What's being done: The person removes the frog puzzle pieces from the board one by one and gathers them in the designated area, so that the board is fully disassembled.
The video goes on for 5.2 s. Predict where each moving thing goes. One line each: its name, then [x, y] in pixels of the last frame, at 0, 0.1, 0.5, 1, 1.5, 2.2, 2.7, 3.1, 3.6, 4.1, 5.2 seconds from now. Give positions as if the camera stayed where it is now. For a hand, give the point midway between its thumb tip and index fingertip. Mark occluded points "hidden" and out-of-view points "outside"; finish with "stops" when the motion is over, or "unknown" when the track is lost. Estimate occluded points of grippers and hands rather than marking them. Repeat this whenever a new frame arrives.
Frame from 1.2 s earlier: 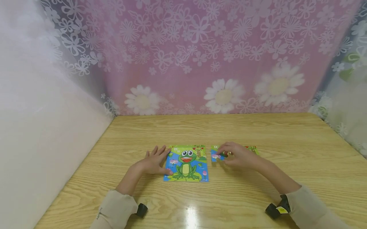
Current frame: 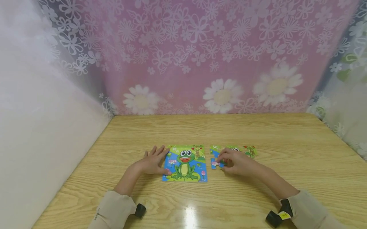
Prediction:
puzzle piece with frog mouth: [185, 162] [185, 162] [185, 162] [185, 162] [185, 162] [185, 161] [185, 161] [185, 160] [187, 160] [204, 157] [233, 161]
right hand: [223, 166] [223, 166] [223, 166] [222, 166] [208, 161] [188, 161] [188, 161] [188, 161] [191, 161] [208, 158] [237, 161]

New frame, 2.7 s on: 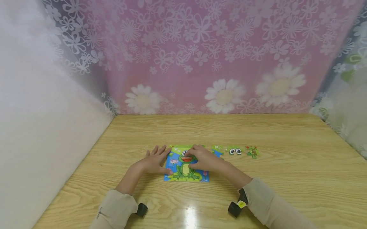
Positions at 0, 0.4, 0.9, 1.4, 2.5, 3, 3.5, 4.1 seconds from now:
puzzle piece with frog mouth: [186, 161] [187, 160] [189, 160] [206, 157] [235, 161] [238, 163] stops
right hand: [190, 161] [190, 161] [192, 161] [210, 158] [239, 162] [242, 164] stops

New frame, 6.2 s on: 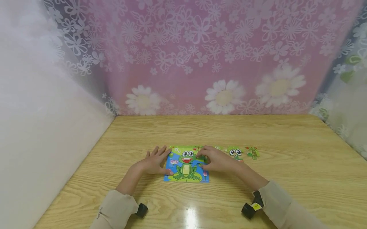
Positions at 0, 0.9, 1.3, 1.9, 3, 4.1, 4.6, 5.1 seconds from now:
blue and green puzzle piece: [200, 161] [230, 158] [244, 159] [256, 162] [257, 165] stops
right hand: [202, 161] [232, 159] [248, 160] [259, 164] [261, 168] [259, 165] [237, 160] [207, 161]

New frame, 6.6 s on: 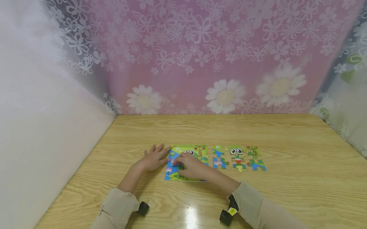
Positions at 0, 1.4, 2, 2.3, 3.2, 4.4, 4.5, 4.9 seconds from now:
corner puzzle piece with lily pad and bud: [172, 174] [179, 170] [205, 170] [218, 172] [222, 178] stops
right hand: [180, 169] [186, 165] [210, 166] [222, 168] [227, 175] [218, 172] [213, 170] [197, 168]

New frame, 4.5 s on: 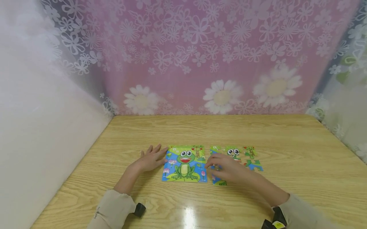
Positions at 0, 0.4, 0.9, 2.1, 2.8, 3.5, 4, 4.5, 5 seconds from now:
puzzle piece with frog belly and legs: [185, 174] [185, 174] [184, 174] [185, 172] [204, 171] [233, 174] [239, 178] [238, 179] [239, 181]
right hand: [210, 171] [194, 168] [192, 172] [192, 170] [214, 169] [241, 173] [248, 178] [247, 180] [243, 177]

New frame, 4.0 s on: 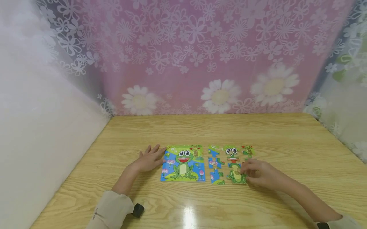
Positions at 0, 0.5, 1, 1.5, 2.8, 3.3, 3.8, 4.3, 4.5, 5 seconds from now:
right hand: [246, 177] [245, 179] [241, 176] [216, 171] [200, 173] [199, 173] [199, 173] [199, 173] [199, 173] [205, 170]

